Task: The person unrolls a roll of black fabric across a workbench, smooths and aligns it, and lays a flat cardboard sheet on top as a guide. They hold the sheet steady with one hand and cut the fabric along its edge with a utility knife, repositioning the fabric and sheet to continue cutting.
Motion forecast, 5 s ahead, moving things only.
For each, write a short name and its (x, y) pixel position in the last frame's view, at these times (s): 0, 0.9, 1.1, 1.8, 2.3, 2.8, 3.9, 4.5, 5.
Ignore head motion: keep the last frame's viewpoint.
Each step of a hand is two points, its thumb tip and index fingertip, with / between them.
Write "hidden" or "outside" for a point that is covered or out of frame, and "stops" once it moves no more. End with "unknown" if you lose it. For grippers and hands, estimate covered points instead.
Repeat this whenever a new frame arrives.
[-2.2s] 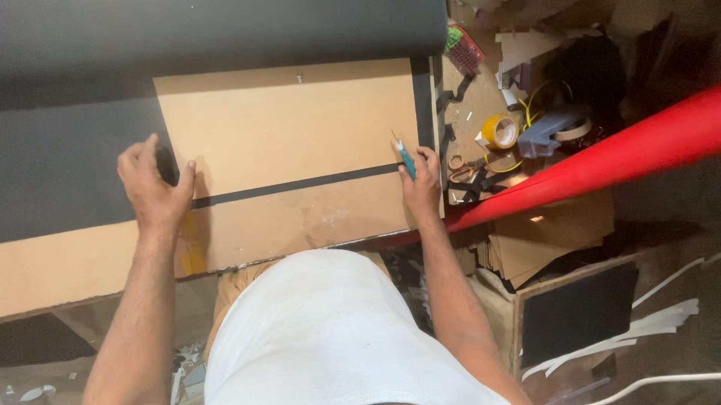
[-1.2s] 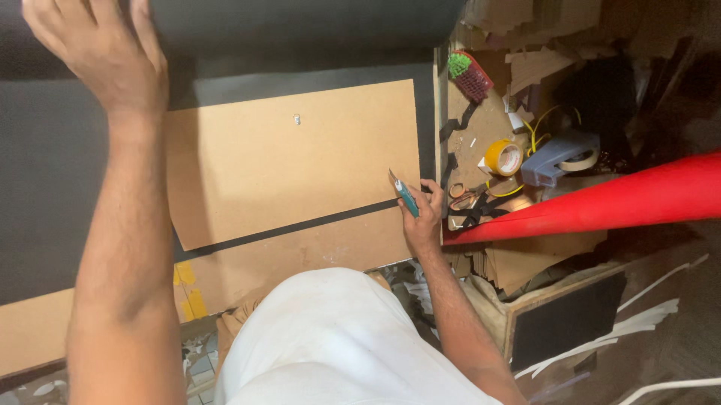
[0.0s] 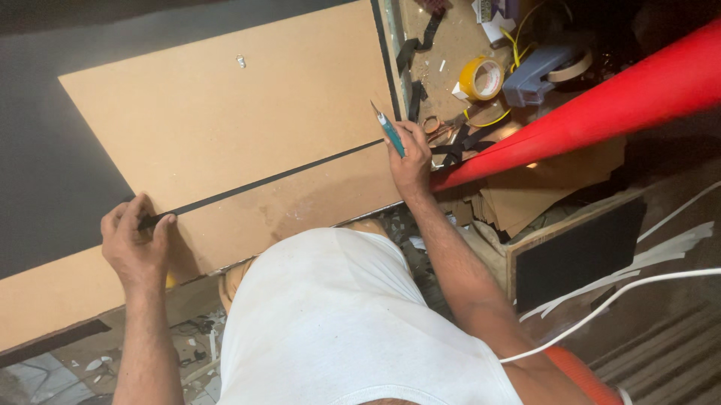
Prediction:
roll of black fabric: (79, 45) (38, 185) (10, 175) outside outside outside stops
rectangular cardboard sheet: (242, 104) (248, 105) (248, 105) (248, 105) (248, 105) (230, 130) (223, 132) (240, 126) (236, 128)
teal and red utility knife: (390, 133) (409, 125) (420, 91) outside outside (374, 145) (379, 161) stops
left hand: (170, 221)/(144, 202) (71, 244)/(37, 263) outside outside outside (135, 246)/(92, 233) (145, 244)/(120, 230) (149, 241)/(117, 225) (151, 241)/(121, 226)
right hand: (388, 139)/(394, 124) (396, 131)/(402, 117) (403, 99)/(410, 89) outside outside (367, 146)/(376, 131) (382, 164)/(379, 151) (373, 161)/(377, 152) (375, 162)/(377, 152)

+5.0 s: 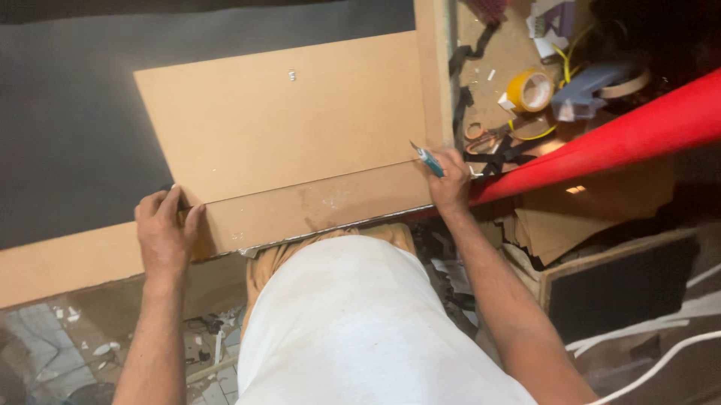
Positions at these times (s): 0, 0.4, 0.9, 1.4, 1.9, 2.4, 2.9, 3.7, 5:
teal and red utility knife: (430, 161) (432, 163) (434, 163) (432, 163) (429, 163) (431, 163) (435, 159) (423, 162) (222, 84)
left hand: (200, 209)/(177, 190) (200, 210)/(177, 194) (200, 211)/(181, 198) (198, 209)/(178, 190) (199, 207)/(178, 189) (201, 208)/(171, 186) (196, 208)/(163, 192) (186, 205)/(172, 195) (246, 138)/(190, 102)

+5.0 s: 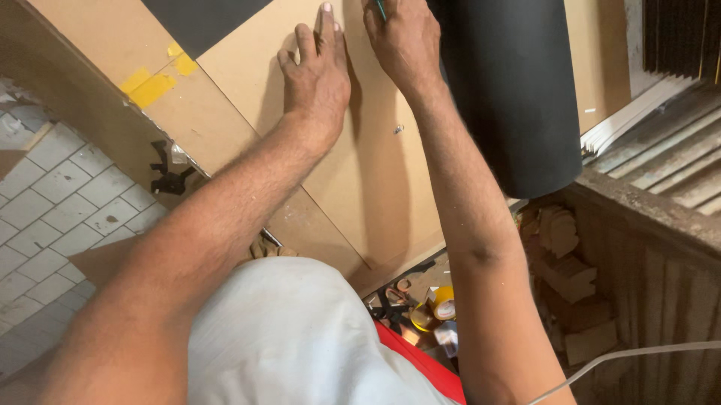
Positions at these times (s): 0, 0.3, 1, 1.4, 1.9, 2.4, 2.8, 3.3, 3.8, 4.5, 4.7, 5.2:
teal and red utility knife: (371, 75) outside (386, 28) outside outside (377, 3) (420, 110) (459, 195) (468, 221) (463, 264) (408, 263) (306, 235)
left hand: (315, 102)/(329, 29) (312, 107)/(328, 33) (312, 102)/(326, 25) (309, 102)/(327, 25) (307, 104)/(326, 26) (312, 99)/(327, 25) (316, 64)/(323, 10) (322, 130)/(323, 14) (323, 128)/(326, 14) (325, 126)/(329, 15) (324, 128)/(349, 38) (306, 96)/(344, 64)

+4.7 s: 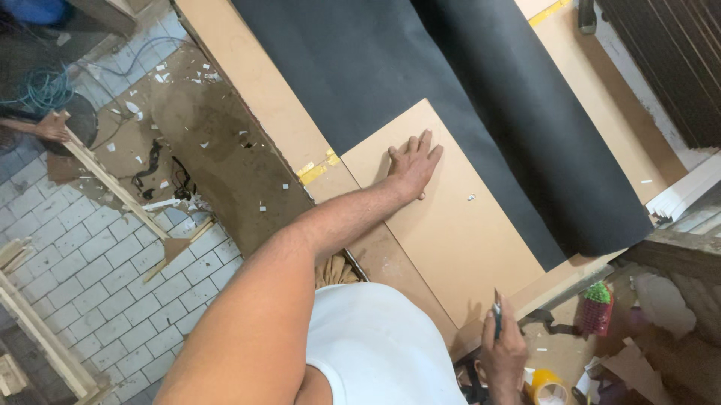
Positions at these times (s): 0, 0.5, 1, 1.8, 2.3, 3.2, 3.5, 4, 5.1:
teal and red utility knife: (497, 316) (412, 276) (345, 206) (405, 125) (403, 131) (308, 187) (310, 191) (326, 153) (324, 140)
left hand: (420, 201)/(438, 144) (409, 180)/(434, 160) (425, 171)/(436, 167) (414, 168)/(444, 169) (409, 176)/(441, 175) (397, 176)/(427, 178) (405, 165)/(426, 170) (330, 139)/(349, 117) (347, 183)/(362, 159)
right hand: (491, 313)/(504, 295) (404, 268)/(415, 252) (339, 189)/(354, 182) (408, 100)/(431, 99) (406, 106)/(430, 106) (317, 173)/(340, 172) (311, 181)/(335, 177) (326, 181)/(348, 170) (492, 337)/(481, 324)

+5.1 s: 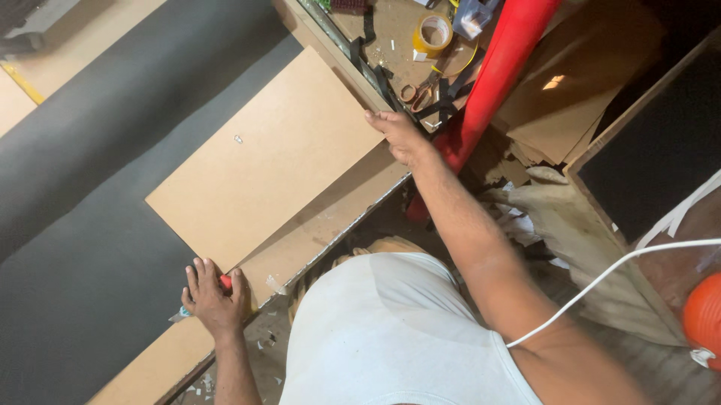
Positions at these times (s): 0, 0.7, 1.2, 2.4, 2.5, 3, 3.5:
rectangular piece of black fabric: hidden hidden (348, 205) outside outside outside outside
left hand: (235, 272)/(208, 260) (236, 272)/(204, 260) (235, 269)/(210, 260) (537, 250)/(541, 233) (533, 236)/(536, 232) (585, 171)/(581, 156) (582, 164)/(580, 148)
right hand: (363, 110)/(358, 120) (359, 133)/(368, 108) (405, 134)/(411, 140) outside outside outside (622, 164)/(653, 141)

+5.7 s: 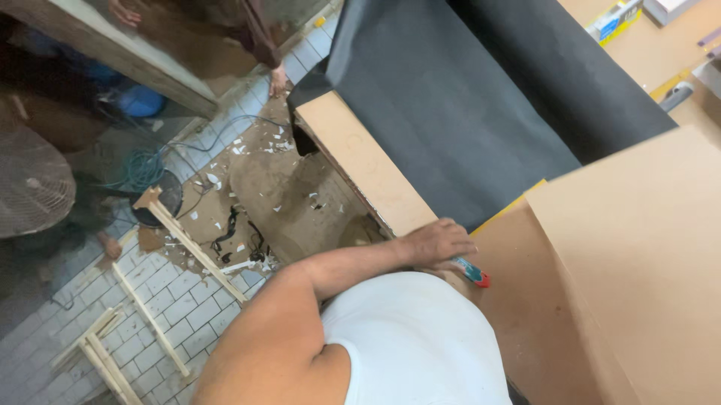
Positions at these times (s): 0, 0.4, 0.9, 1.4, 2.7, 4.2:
rectangular cardboard sheet: (642, 264) (501, 139) (439, 122) (431, 121) (430, 135) (443, 144)
left hand: (457, 267)/(471, 248) (331, 94)/(318, 66) (314, 105)/(308, 84) (345, 101)/(353, 69) (337, 104)/(345, 90) (345, 102)/(354, 89)
right hand: (681, 390)/(695, 392) (569, 251)/(558, 226) (482, 205)/(495, 213) (458, 230)/(478, 226) (463, 253)/(473, 253) (467, 250)/(471, 251)

